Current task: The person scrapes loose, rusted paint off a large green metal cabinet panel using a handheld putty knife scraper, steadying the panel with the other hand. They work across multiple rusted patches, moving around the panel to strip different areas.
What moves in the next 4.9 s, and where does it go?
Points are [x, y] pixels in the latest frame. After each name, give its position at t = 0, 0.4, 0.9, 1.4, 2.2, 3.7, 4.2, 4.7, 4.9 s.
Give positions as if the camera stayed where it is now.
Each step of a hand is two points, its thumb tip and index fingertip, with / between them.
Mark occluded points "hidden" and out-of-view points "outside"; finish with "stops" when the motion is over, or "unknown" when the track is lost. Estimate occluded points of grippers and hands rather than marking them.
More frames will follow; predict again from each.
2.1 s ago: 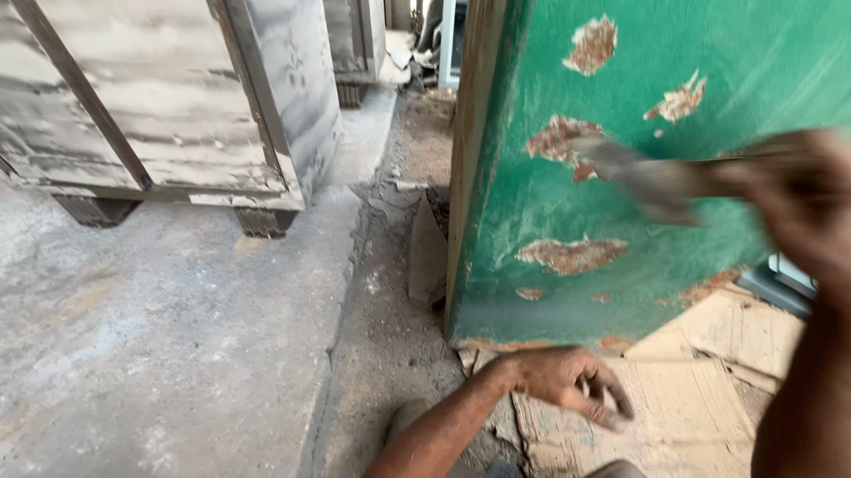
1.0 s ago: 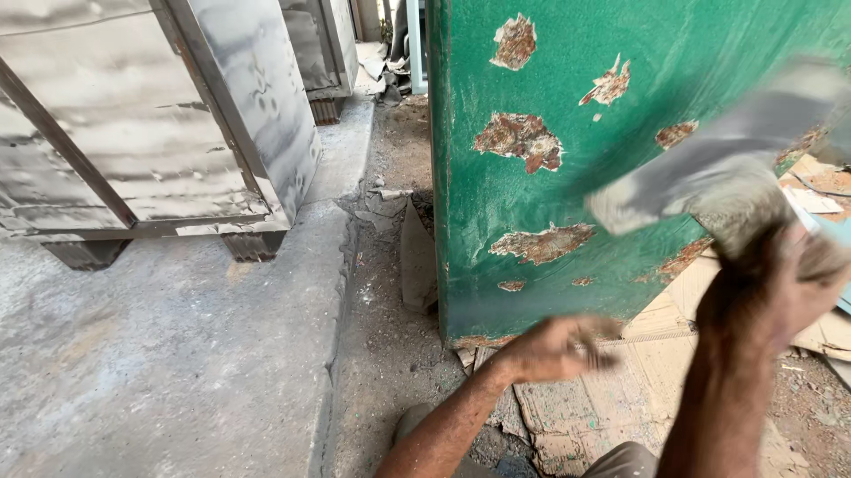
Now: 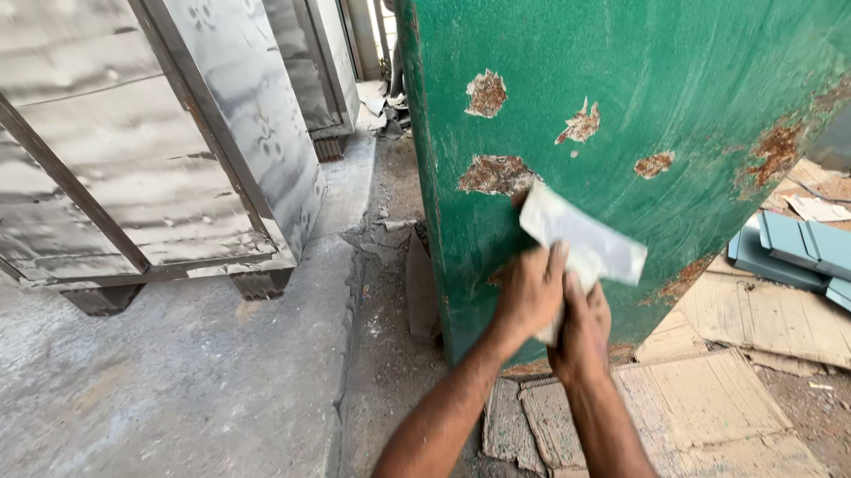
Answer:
wide metal putty knife scraper: [576, 258] [581, 249] [581, 249] [574, 241] [607, 190] [579, 219] [572, 139] [583, 174] [498, 234]
left hand: [569, 229]/[557, 256] [566, 235]/[556, 264] [563, 216]/[561, 242] [562, 229]/[552, 259] [602, 339]/[624, 348] [586, 453]/[605, 445] outside/[642, 473] [563, 476]/[616, 458] outside/[617, 464]
right hand: [577, 259]/[573, 241] [578, 268]/[575, 251] [575, 245]/[577, 226] [570, 260]/[567, 245] [661, 185]/[665, 173] [633, 212]/[651, 213] [645, 158]/[670, 131] [633, 160]/[654, 164] [549, 206]/[572, 198]

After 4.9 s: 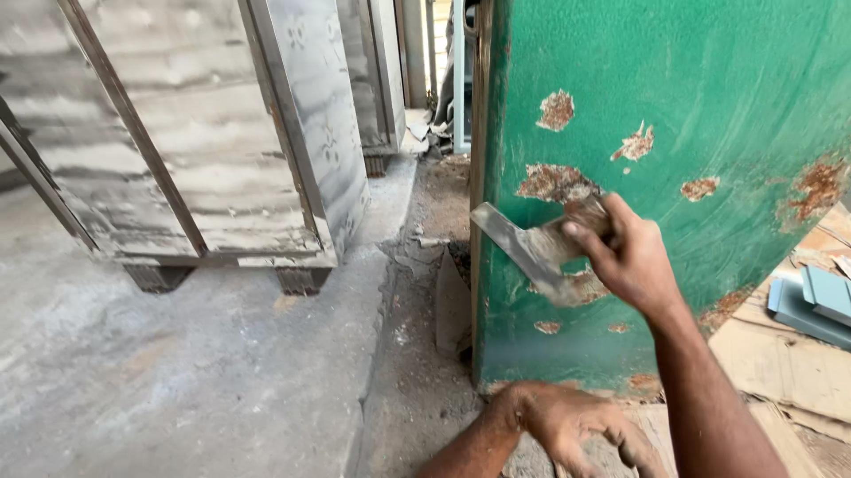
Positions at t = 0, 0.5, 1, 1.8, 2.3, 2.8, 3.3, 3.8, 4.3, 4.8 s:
wide metal putty knife scraper: [545, 247] [634, 191] [563, 233] [601, 212] [644, 235] [567, 186] [525, 210] [560, 171] [696, 279] [599, 461]
left hand: outside outside outside outside [601, 226]/[604, 237] [457, 251]/[457, 233] [434, 281]/[440, 246] [522, 232]/[477, 210] [539, 220]/[491, 175] [598, 190]/[581, 137]
right hand: [597, 224]/[618, 220] [672, 214]/[691, 217] [625, 218]/[640, 216] [650, 238]/[661, 235] [605, 265]/[623, 238] [570, 194]/[569, 188] [550, 215]/[549, 215] [538, 215]/[578, 166] [635, 291]/[655, 292] [584, 421]/[586, 411]

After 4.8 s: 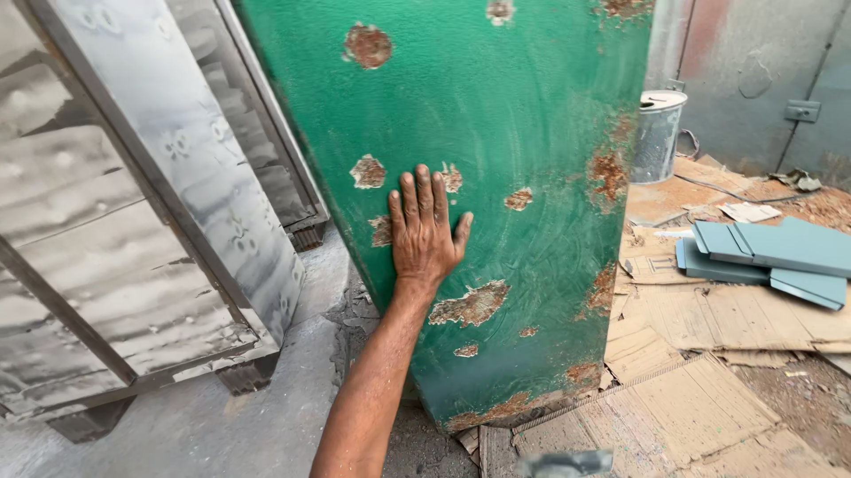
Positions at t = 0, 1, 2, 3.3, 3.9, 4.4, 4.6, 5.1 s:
wide metal putty knife scraper: [568, 466] [565, 246] [576, 231] [551, 226] [542, 259] [528, 220] [516, 300] [615, 215]
left hand: [468, 217]/[434, 178] [502, 295]/[495, 269] [594, 235]/[592, 227] [562, 233]/[570, 247] [542, 262]/[558, 269] [544, 210]/[543, 236] [535, 289]/[529, 321] [573, 188]/[554, 246]
right hand: [543, 431]/[544, 420] [597, 262]/[605, 245] [608, 246]/[607, 233] [578, 249]/[579, 234] [558, 285]/[565, 271] [552, 248]/[561, 242] [536, 337]/[531, 333] [588, 250]/[604, 253]

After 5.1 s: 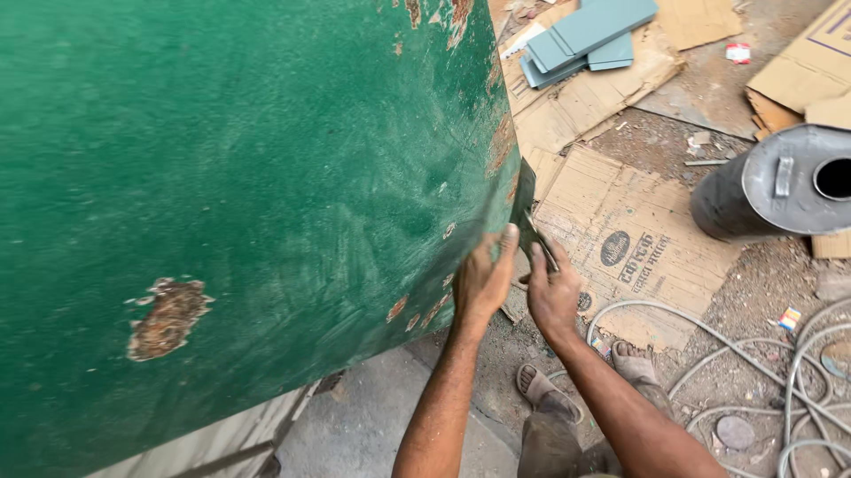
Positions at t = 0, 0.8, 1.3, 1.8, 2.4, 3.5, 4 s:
wide metal putty knife scraper: [524, 212] [530, 212] [579, 163] [548, 70] [364, 88] [370, 7] [438, 65]
left hand: [502, 231]/[498, 243] [469, 225]/[475, 220] [566, 167]/[586, 177] [533, 83]/[545, 95] [383, 60]/[334, 48] [154, 32]/outside [390, 176]/[338, 145]
right hand: [527, 254]/[530, 238] [547, 210]/[547, 195] [623, 226]/[615, 179] [515, 123]/[505, 115] [402, 147]/[393, 154] [393, 24]/[385, 47] [462, 67]/[438, 98]

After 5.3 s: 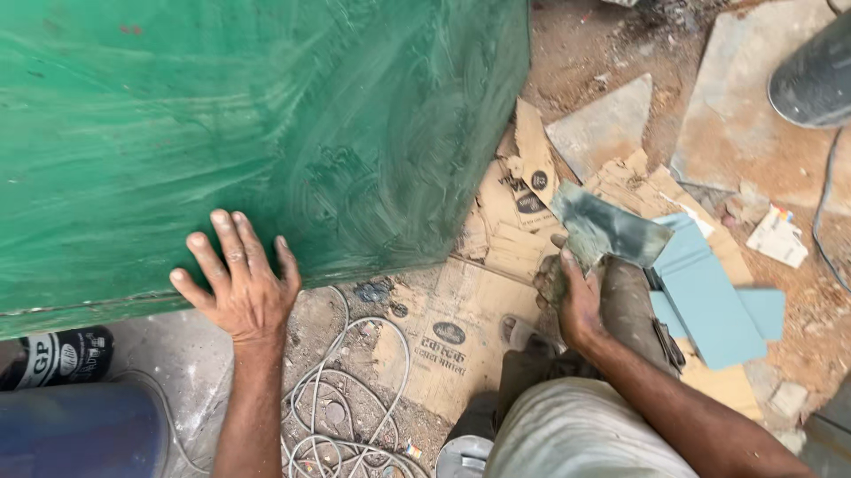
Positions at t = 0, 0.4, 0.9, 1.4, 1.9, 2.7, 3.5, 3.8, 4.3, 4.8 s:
wide metal putty knife scraper: [596, 236] [606, 192] [628, 70] [633, 48] outside outside outside outside outside outside
left hand: [273, 244]/[233, 220] [307, 147]/[265, 102] outside outside outside outside outside outside outside outside
right hand: [566, 255]/[554, 249] [585, 223]/[570, 224] [609, 113]/[599, 116] [571, 43]/[561, 45] [564, 24]/[542, 38] outside outside outside outside outside

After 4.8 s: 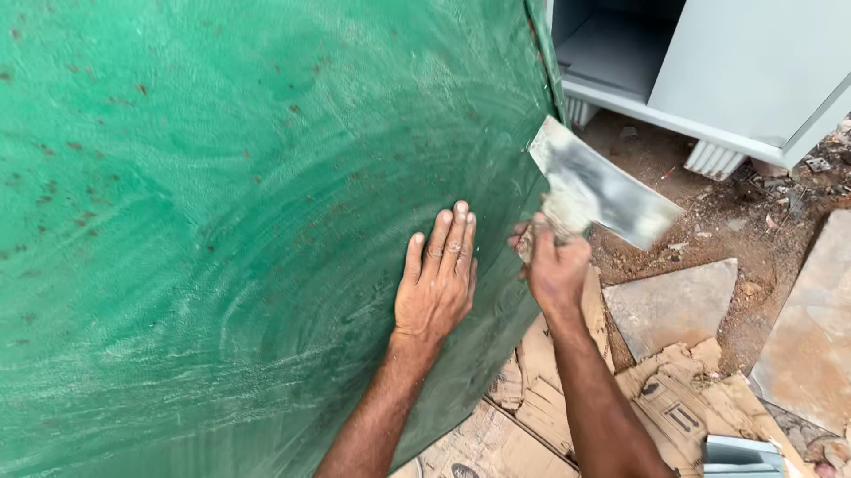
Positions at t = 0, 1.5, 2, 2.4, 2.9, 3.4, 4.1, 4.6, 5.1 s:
wide metal putty knife scraper: [582, 197] [600, 178] [615, 190] [576, 178] [595, 337] [599, 416] [619, 277] [579, 250] [601, 270]
left hand: [467, 255]/[464, 213] [469, 265]/[465, 219] [467, 272]/[463, 226] [440, 305]/[448, 263] [435, 286]/[433, 240] [478, 253]/[490, 209] [486, 253]/[484, 208] [394, 287]/[319, 296] [371, 329]/[312, 348]
right hand: [550, 225]/[532, 226] [551, 209]/[537, 217] [550, 206]/[538, 210] [545, 204]/[539, 209] [564, 368]/[554, 357] [573, 444]/[555, 437] [586, 303]/[573, 295] [555, 272]/[543, 263] [548, 282]/[531, 269]

